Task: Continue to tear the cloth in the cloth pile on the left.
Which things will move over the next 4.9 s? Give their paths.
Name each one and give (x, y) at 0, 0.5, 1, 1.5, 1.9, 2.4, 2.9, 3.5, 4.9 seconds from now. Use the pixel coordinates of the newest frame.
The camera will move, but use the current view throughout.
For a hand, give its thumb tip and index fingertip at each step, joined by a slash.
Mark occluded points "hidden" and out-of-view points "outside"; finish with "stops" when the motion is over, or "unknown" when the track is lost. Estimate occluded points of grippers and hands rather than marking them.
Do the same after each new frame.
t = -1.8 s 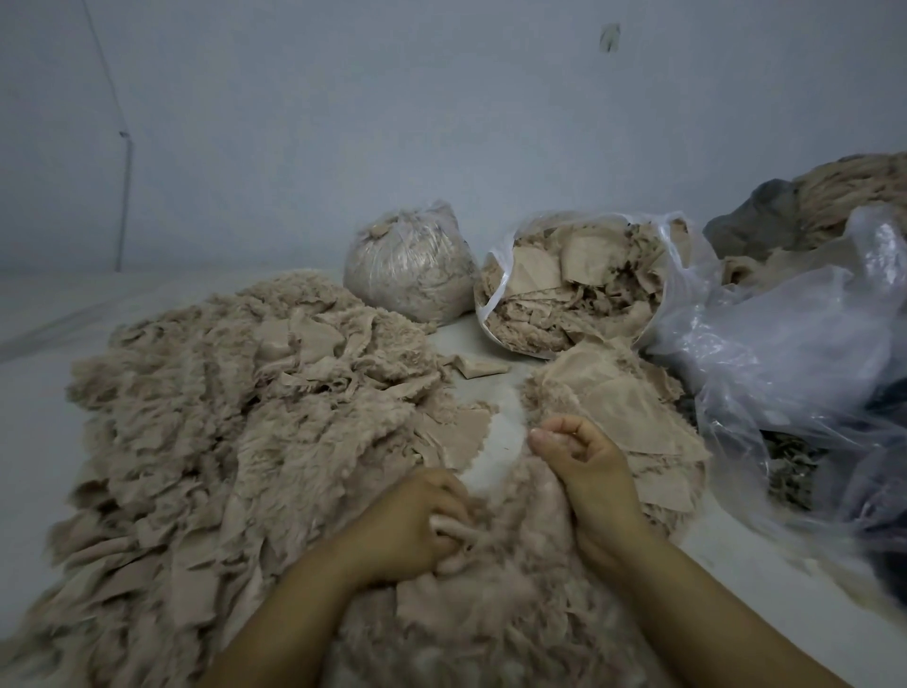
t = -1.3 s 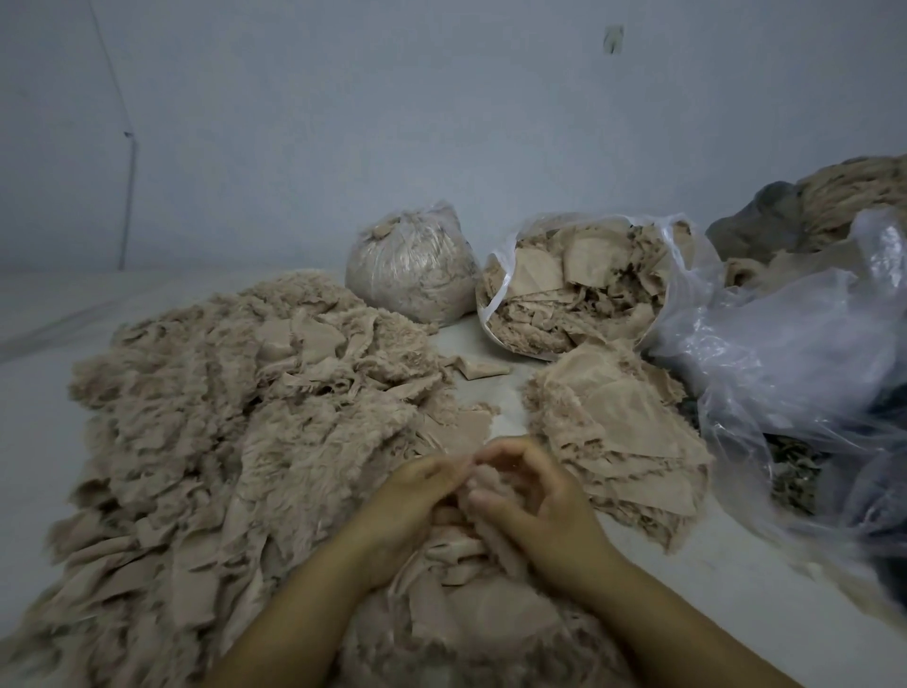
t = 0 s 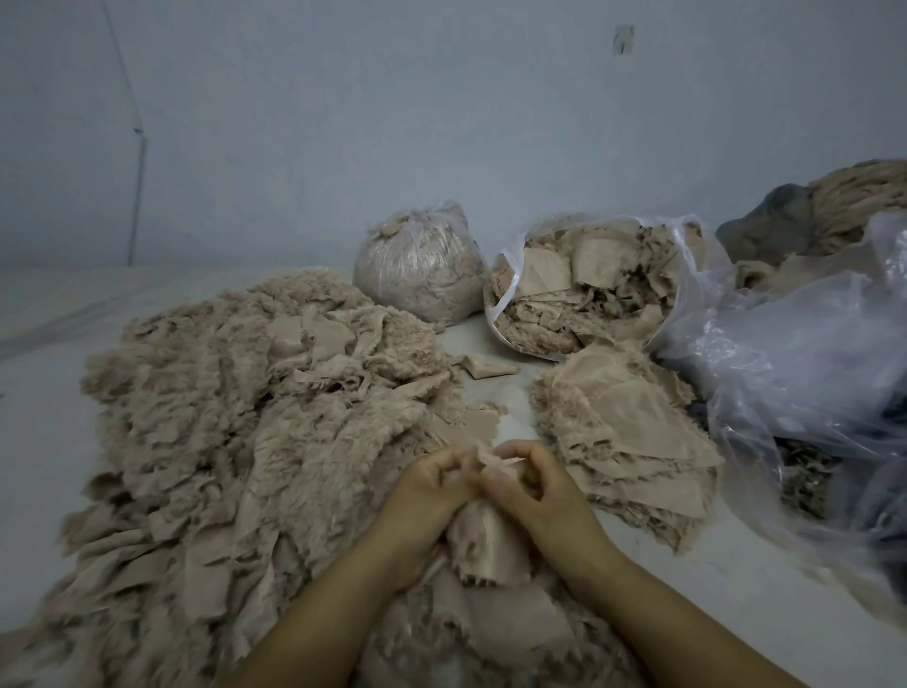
beige cloth piece: (490, 528) (510, 480) (565, 469) (624, 408) stops
beige cloth piece: hidden (491, 540) (491, 540) (486, 479) (505, 463) (497, 493) (528, 465) (514, 511) (631, 437)
beige cloth piece: (503, 620) (503, 620) (503, 620) (503, 620) (503, 620) (503, 620) (503, 620) (503, 620) (489, 513)
left hand: (492, 471)/(495, 473) (469, 446)/(480, 457) (446, 429)/(468, 448) (481, 451)/(469, 478) (485, 468)/(470, 494) (506, 475)/(483, 498) (461, 451)/(462, 471) (495, 480)/(506, 475) (444, 448)/(447, 462)
right hand: (483, 466)/(488, 470) (551, 421)/(538, 454) (567, 401)/(550, 423) (514, 422)/(523, 448) (535, 438)/(535, 460) (500, 449)/(506, 469) (537, 428)/(527, 444) (505, 455)/(489, 469) (485, 485)/(519, 502)

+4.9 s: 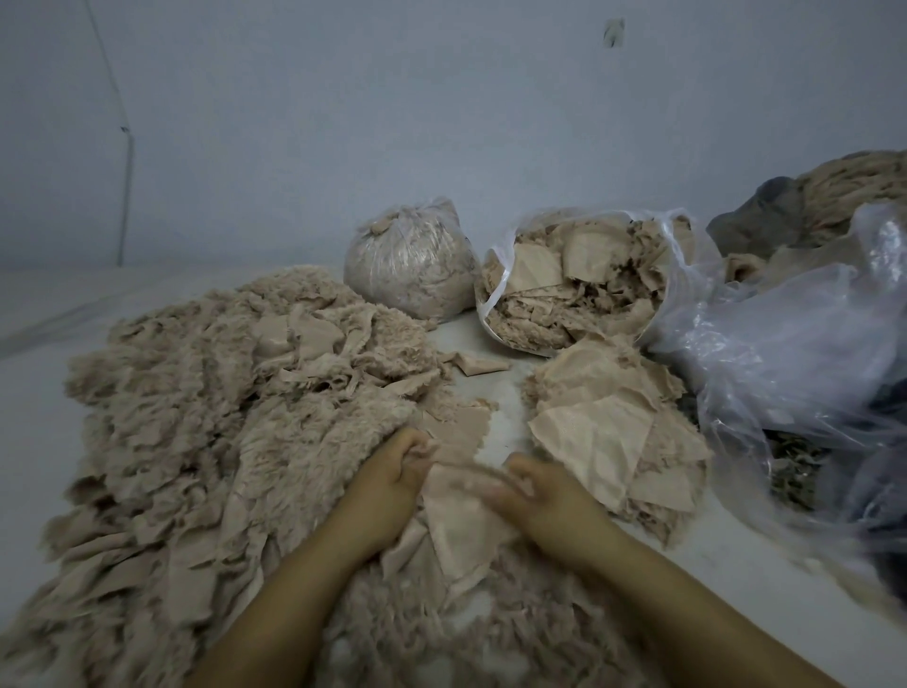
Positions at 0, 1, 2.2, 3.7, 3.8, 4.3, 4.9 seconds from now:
beige cloth piece: (465, 522) (486, 518) (508, 536) (530, 456) (520, 461) (521, 461) (577, 389)
left hand: (432, 449)/(434, 464) (462, 438)/(484, 452) (512, 500)/(499, 527) (487, 454)/(492, 470) (519, 496)/(517, 493) (501, 488)/(497, 511) (463, 453)/(477, 481)
right hand: (473, 487)/(507, 503) (498, 440)/(495, 468) (489, 459)/(484, 477) (546, 420)/(536, 438) (532, 424)/(519, 436) (541, 415)/(531, 424) (578, 371)/(584, 375)

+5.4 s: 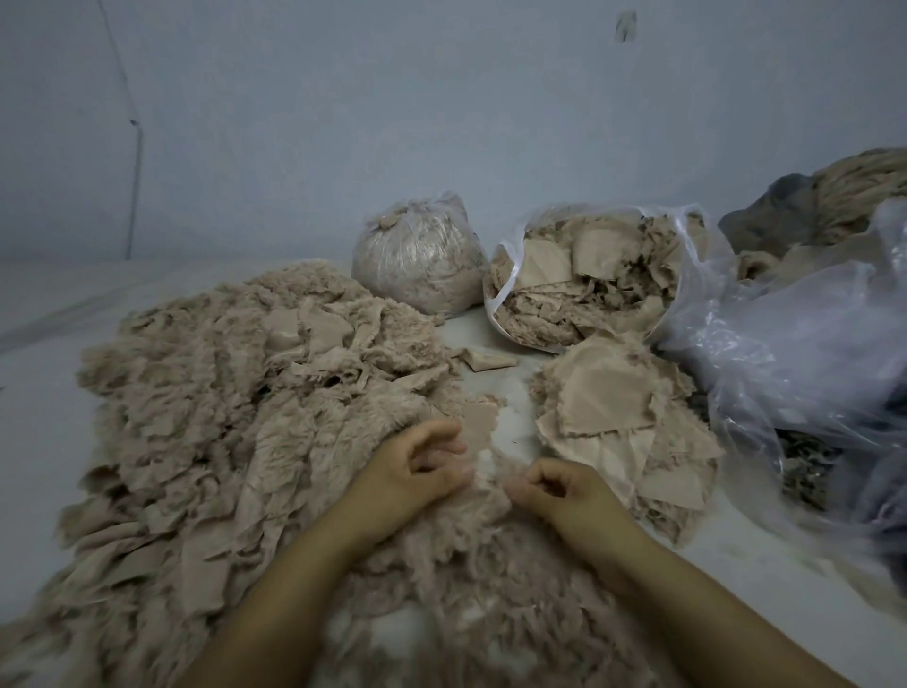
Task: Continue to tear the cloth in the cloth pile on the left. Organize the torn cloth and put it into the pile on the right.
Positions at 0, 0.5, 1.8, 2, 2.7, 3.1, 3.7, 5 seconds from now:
beige cloth piece: (468, 514) (478, 510) (510, 506) (529, 481) (506, 473) (571, 399) (620, 398) (620, 398)
left hand: (470, 468)/(465, 431) (461, 491)/(443, 494) (481, 468)/(470, 498) (508, 504)/(489, 459) (437, 419)/(451, 448) (440, 423)/(444, 455) (481, 516)/(479, 463) (480, 474)/(474, 499)
right hand: (501, 478)/(516, 504) (524, 465)/(541, 484) (493, 468)/(502, 484) (534, 429)/(539, 450) (546, 431)/(545, 452) (608, 355)/(606, 379) (499, 471)/(513, 485) (469, 489)/(480, 500)

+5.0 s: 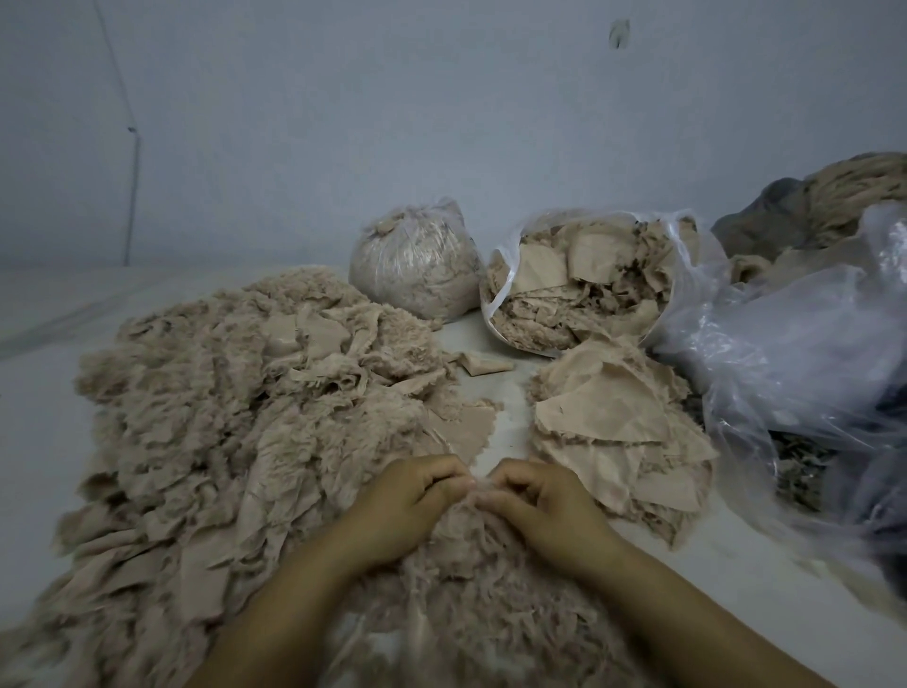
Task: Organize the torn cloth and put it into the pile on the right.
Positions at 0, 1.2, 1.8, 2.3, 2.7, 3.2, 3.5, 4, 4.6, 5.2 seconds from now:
beige cloth piece: (472, 522) (481, 522) (487, 511) (506, 484) (531, 465) (510, 447) (587, 387) (605, 383) stops
beige cloth piece: hidden hidden hidden hidden hidden hidden hidden hidden (486, 498) (516, 474)
left hand: (476, 477)/(471, 503) (486, 464)/(498, 484) (475, 460)/(486, 480) (470, 434)/(478, 476) (483, 469)/(483, 500) (501, 500)/(495, 520) (498, 492)/(504, 517) (424, 527)/(467, 494) (429, 458)/(442, 452) (455, 469)/(458, 493)
right hand: (465, 493)/(476, 504) (501, 445)/(495, 477) (513, 435)/(517, 467) (534, 418)/(536, 460) (560, 398)/(547, 423) (545, 404)/(541, 432) (603, 338)/(602, 359) (587, 419)/(589, 408) (489, 458)/(502, 471) (555, 415)/(553, 436)

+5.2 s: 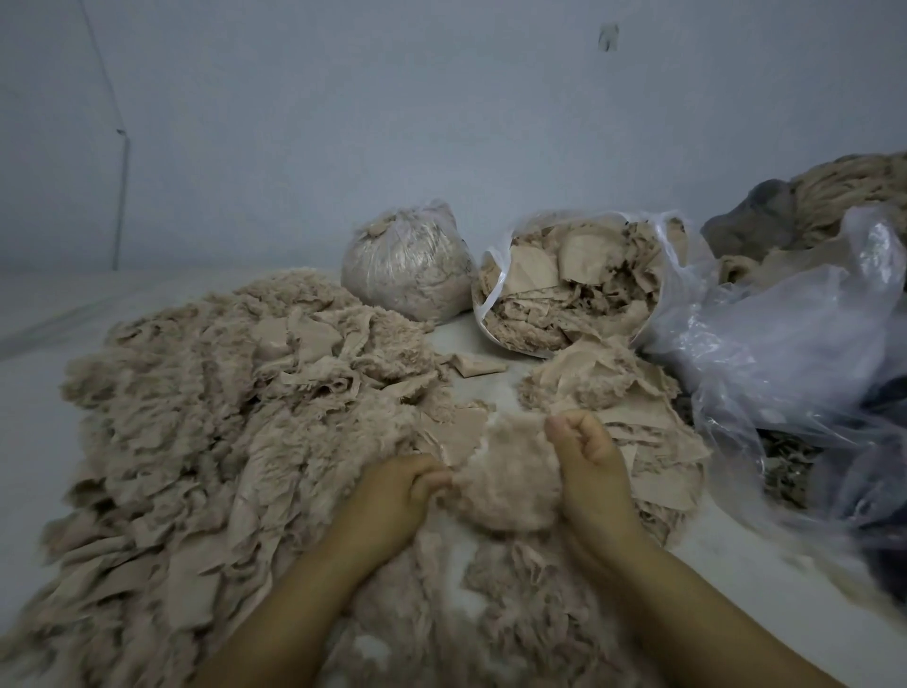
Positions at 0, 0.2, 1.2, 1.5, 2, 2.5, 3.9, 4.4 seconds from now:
beige cloth piece: (507, 475) (547, 467) (490, 506) (486, 506) (440, 460) (450, 462) (604, 390) (604, 390)
left hand: (446, 471)/(450, 495) (487, 480)/(480, 494) (421, 428)/(431, 457) (476, 448)/(484, 462) (414, 419)/(432, 415) (420, 420)/(438, 423) (442, 491)/(450, 506) (432, 466)/(439, 466)
right hand: (545, 416)/(543, 437) (550, 413)/(541, 427) (489, 447)/(487, 469) (493, 442)/(485, 453) (465, 492)/(472, 510) (493, 459)/(490, 481) (520, 437)/(522, 438) (529, 431)/(541, 428)

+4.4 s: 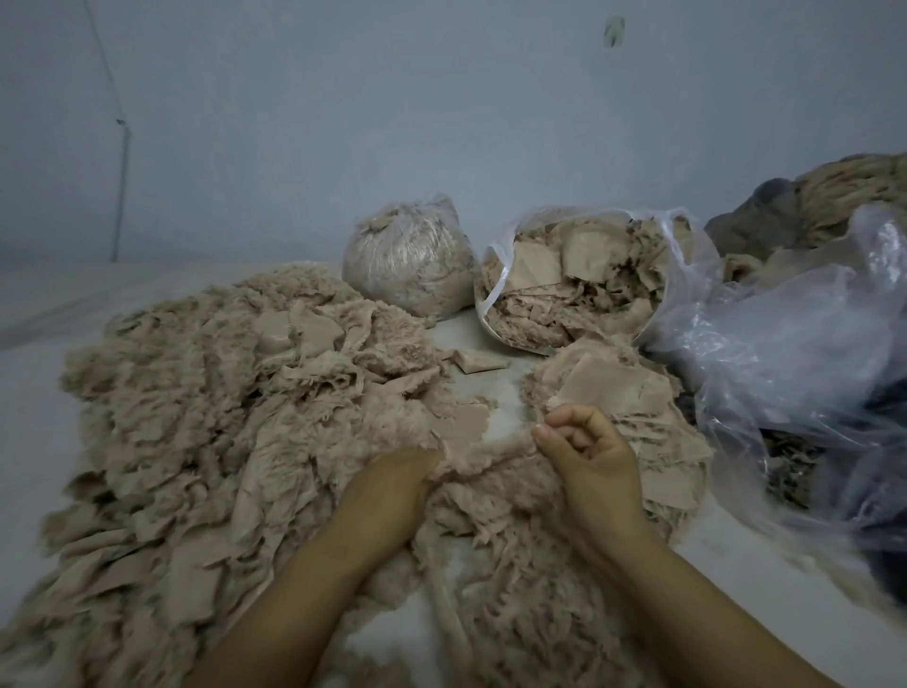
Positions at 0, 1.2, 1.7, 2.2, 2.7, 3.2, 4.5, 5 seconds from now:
beige cloth piece: (493, 479) (486, 524) (480, 538) (486, 522) (515, 500) (514, 508) (599, 384) (616, 397)
left hand: (434, 461)/(441, 461) (501, 470)/(489, 462) (470, 438)/(477, 464) (428, 428)/(438, 456) (463, 434)/(470, 461) (497, 462)/(491, 445) (452, 482)/(467, 450) (408, 439)/(416, 436)
right hand: (532, 427)/(544, 424) (492, 468)/(491, 484) (483, 447)/(503, 492) (489, 452)/(480, 469) (523, 427)/(511, 444) (502, 434)/(485, 452) (598, 378)/(610, 358) (490, 467)/(502, 480)

